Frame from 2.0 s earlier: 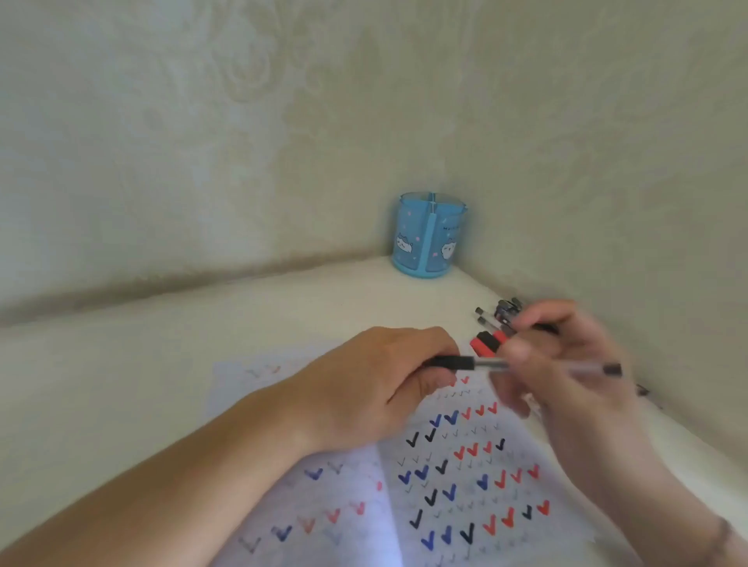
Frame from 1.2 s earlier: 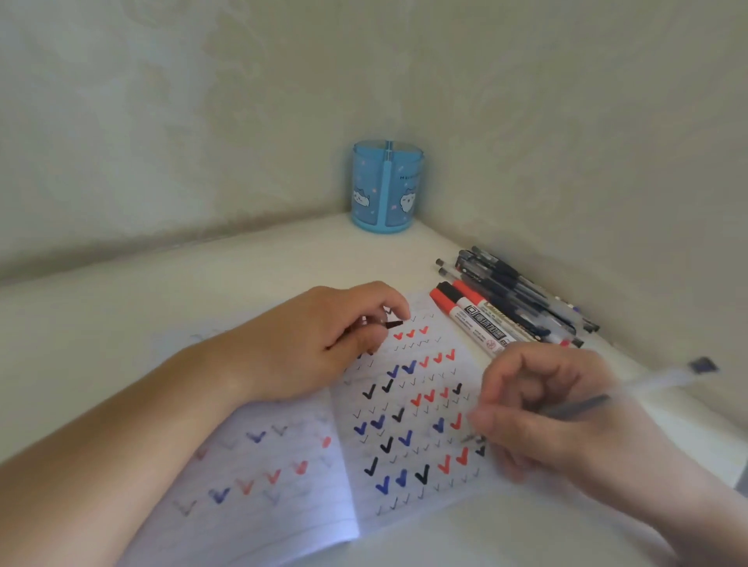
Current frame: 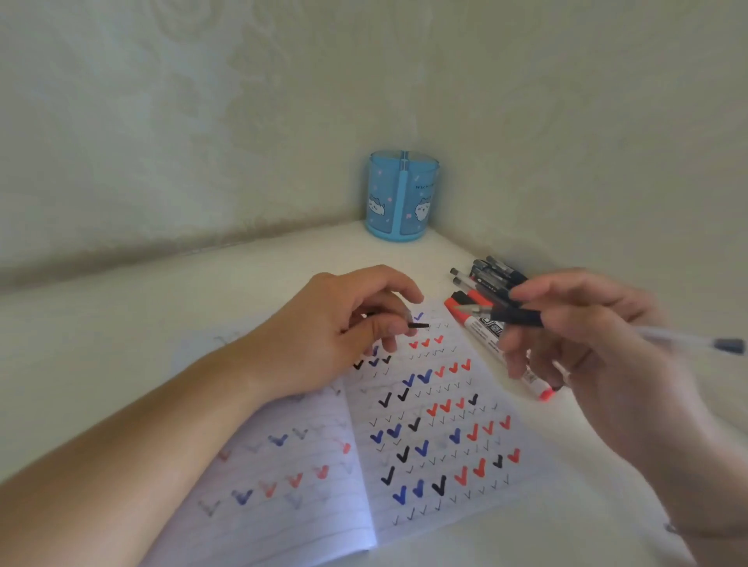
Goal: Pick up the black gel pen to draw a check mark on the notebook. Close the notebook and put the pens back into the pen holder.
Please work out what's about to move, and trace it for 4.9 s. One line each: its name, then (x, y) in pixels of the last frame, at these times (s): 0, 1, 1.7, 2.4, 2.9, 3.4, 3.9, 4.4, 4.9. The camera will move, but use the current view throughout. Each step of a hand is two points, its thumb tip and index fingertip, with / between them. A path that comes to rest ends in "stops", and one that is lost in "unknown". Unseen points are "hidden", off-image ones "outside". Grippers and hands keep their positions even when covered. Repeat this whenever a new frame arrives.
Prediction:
blue and white notebook: (354, 435) (354, 435) (354, 435) (420, 397) (370, 387) (127, 341) (77, 324) (96, 313) (96, 313)
blue pen holder: (401, 196) (401, 196) (401, 196) (401, 196) (401, 196) (401, 196) (394, 207) (348, 314) (354, 313)
red marker: (500, 348) (500, 348) (500, 348) (500, 348) (500, 348) (500, 348) (500, 348) (500, 348) (452, 318)
black gel pen: (602, 329) (520, 334) hidden hidden hidden hidden hidden hidden hidden
left hand: (399, 319)/(420, 304) (447, 334)/(461, 294) (359, 318)/(337, 301) (347, 260)/(378, 247) (366, 438)/(379, 347) (151, 436)/(163, 311) (186, 310)/(180, 238) (325, 191)/(356, 209) (322, 257)/(342, 196)
right hand: (540, 324)/(522, 322) (443, 343)/(433, 328) (521, 306)/(528, 299) (517, 512)/(475, 407) (416, 478)/(396, 424) (227, 313)/(232, 258) (408, 208)/(411, 200) (368, 358)/(362, 295) (443, 316)/(460, 314)

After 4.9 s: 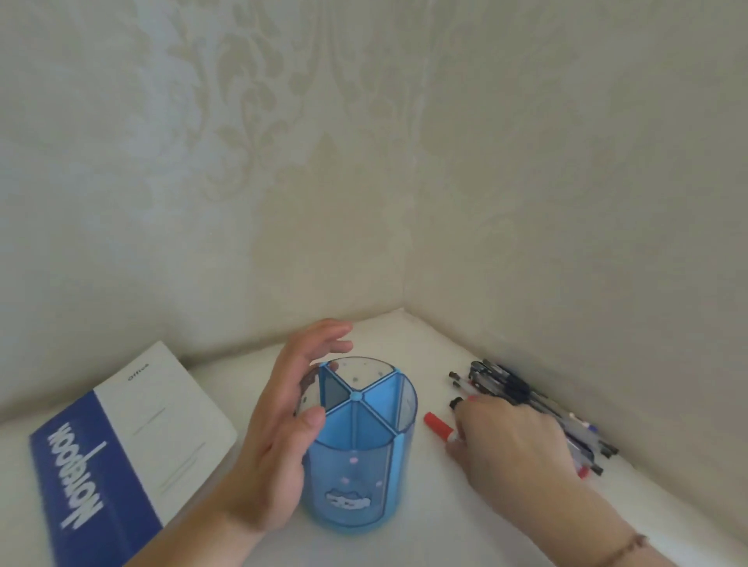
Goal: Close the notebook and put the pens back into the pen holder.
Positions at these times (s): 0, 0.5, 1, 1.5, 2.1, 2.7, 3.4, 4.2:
red marker: (450, 436) (429, 359) (398, 408) stops
red marker: (513, 446) (495, 429) (482, 417) (474, 375) (351, 353) stops
red marker: hidden hidden hidden hidden (471, 387) (481, 391) (472, 408) (487, 371)
left hand: (327, 396)/(344, 331) (330, 369)/(350, 334) (321, 377)/(348, 336) (331, 377)/(348, 341) (329, 375)/(349, 340) (355, 403)/(353, 347) (322, 365)/(338, 338) (333, 383)/(349, 354)
right hand: (443, 430)/(458, 428) (449, 339)/(478, 309) (476, 393)/(501, 414) (471, 366)/(460, 318) (496, 368)/(472, 360) (495, 395)/(486, 393) (483, 398)/(482, 403) (501, 326)/(496, 288)

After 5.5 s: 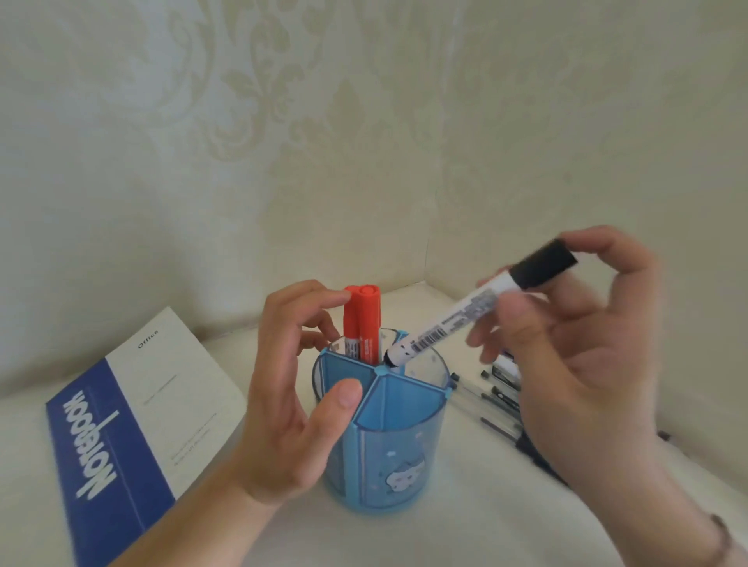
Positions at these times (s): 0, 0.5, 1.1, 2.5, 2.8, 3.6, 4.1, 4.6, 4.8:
black-capped white marker: (479, 304) (351, 322) stops
white marker with black end: (507, 371) (504, 371) (502, 372) (378, 318) stops
slim blue marker: hidden hidden hidden (523, 355) (506, 357) (416, 331) stops
thick blue marker: hidden hidden hidden (536, 352) (536, 352) (536, 352) (535, 303) (434, 339) (434, 339)
left hand: (358, 360)/(351, 298) (360, 357)/(350, 297) (352, 352)/(346, 296) (338, 350)/(336, 285) (334, 351)/(333, 285) (315, 344)/(332, 284) (309, 344)/(334, 281) (317, 343)/(339, 284) (316, 343)/(338, 284)
right hand: (505, 292)/(570, 241) (457, 325)/(456, 275) (511, 375)/(524, 372) (557, 369)/(546, 359) (531, 361)/(513, 323) (566, 342)/(544, 331) (544, 315)/(545, 247) (494, 300)/(484, 276) (539, 367)/(521, 346)

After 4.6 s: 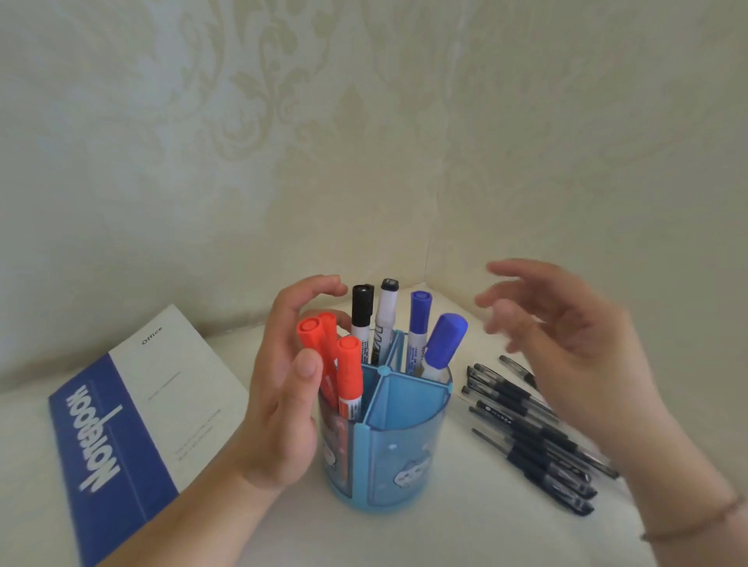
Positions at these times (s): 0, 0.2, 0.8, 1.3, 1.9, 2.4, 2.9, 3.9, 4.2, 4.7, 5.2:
black gel pen: (522, 373) (522, 373) (486, 314) (449, 370) (449, 370) (449, 370) (449, 370) (449, 370) (449, 370) hidden hidden
black gel pen: hidden hidden hidden (516, 389) (566, 297) (404, 373) (404, 373) hidden hidden hidden hidden
black gel pen: hidden hidden hidden hidden (533, 415) (533, 415) (517, 371) hidden hidden hidden hidden
black gel pen: hidden hidden hidden hidden hidden (530, 422) (530, 422) (522, 420) (543, 362) (476, 345) (442, 381)
left hand: (324, 341)/(344, 284) (323, 341)/(343, 284) (316, 341)/(342, 281) stops
right hand: (494, 302)/(485, 279) (537, 369)/(519, 349) (498, 306)/(566, 233) (507, 365)/(497, 355) (583, 267)/(663, 206) (491, 309)/(492, 324) (505, 360)/(499, 361) (493, 396)/(491, 397) (532, 306)/(530, 266) (513, 306)/(555, 270) (490, 409)/(494, 405)

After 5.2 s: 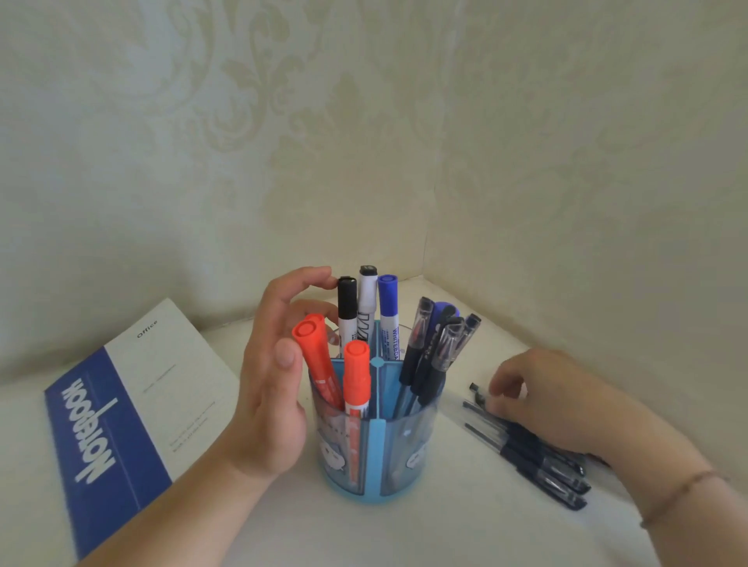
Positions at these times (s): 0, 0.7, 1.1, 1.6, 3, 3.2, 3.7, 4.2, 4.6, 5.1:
black gel pen: (538, 427) (583, 244) (551, 282) (437, 376) hidden hidden hidden hidden hidden hidden
black gel pen: hidden (517, 437) (517, 437) (517, 437) (517, 437) (514, 437) (517, 316) (537, 294) (435, 381) (435, 381)
right hand: (485, 400)/(490, 396) (546, 296)/(591, 269) (496, 328)/(644, 187) (495, 318)/(472, 265) (472, 359)/(474, 358) (469, 424)/(486, 424) (512, 306)/(503, 278) (505, 313)/(569, 210) (502, 307)/(479, 285) (471, 400)/(485, 411)

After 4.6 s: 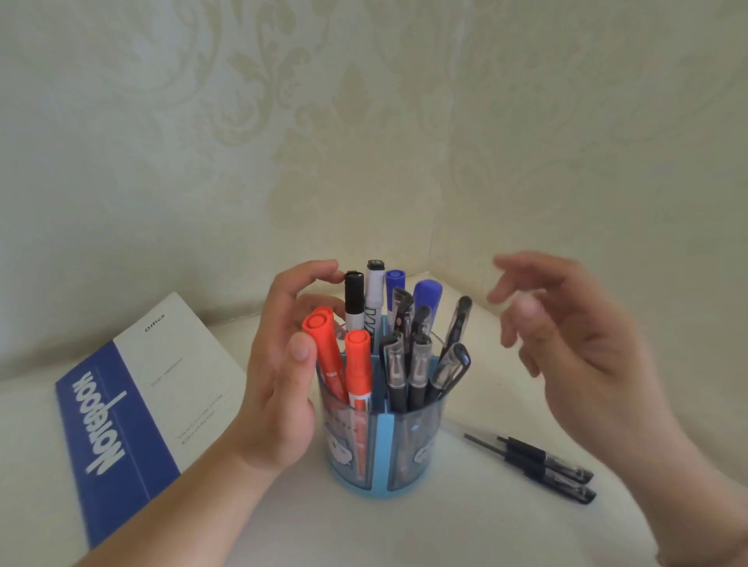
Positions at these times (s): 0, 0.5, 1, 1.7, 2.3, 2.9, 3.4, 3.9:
black gel pen: (524, 449) (521, 447) (575, 239) (463, 309) (452, 331) (452, 331) hidden hidden
black gel pen: (527, 466) (527, 466) (527, 466) (527, 466) (516, 477) (567, 292) (430, 330) hidden
left hand: (318, 320)/(336, 269) (318, 321)/(338, 270) (325, 311)/(347, 268) (313, 322)/(340, 269) (316, 319)/(342, 273) (386, 365)/(345, 263) (403, 376)/(350, 263) (351, 331)/(351, 264)
right hand: (512, 301)/(488, 279) (478, 396)/(492, 407) (567, 274)/(530, 283) (452, 357)/(486, 242) (470, 447)/(438, 394) (553, 291)/(513, 273) (458, 376)/(409, 285) (364, 464)/(465, 275)

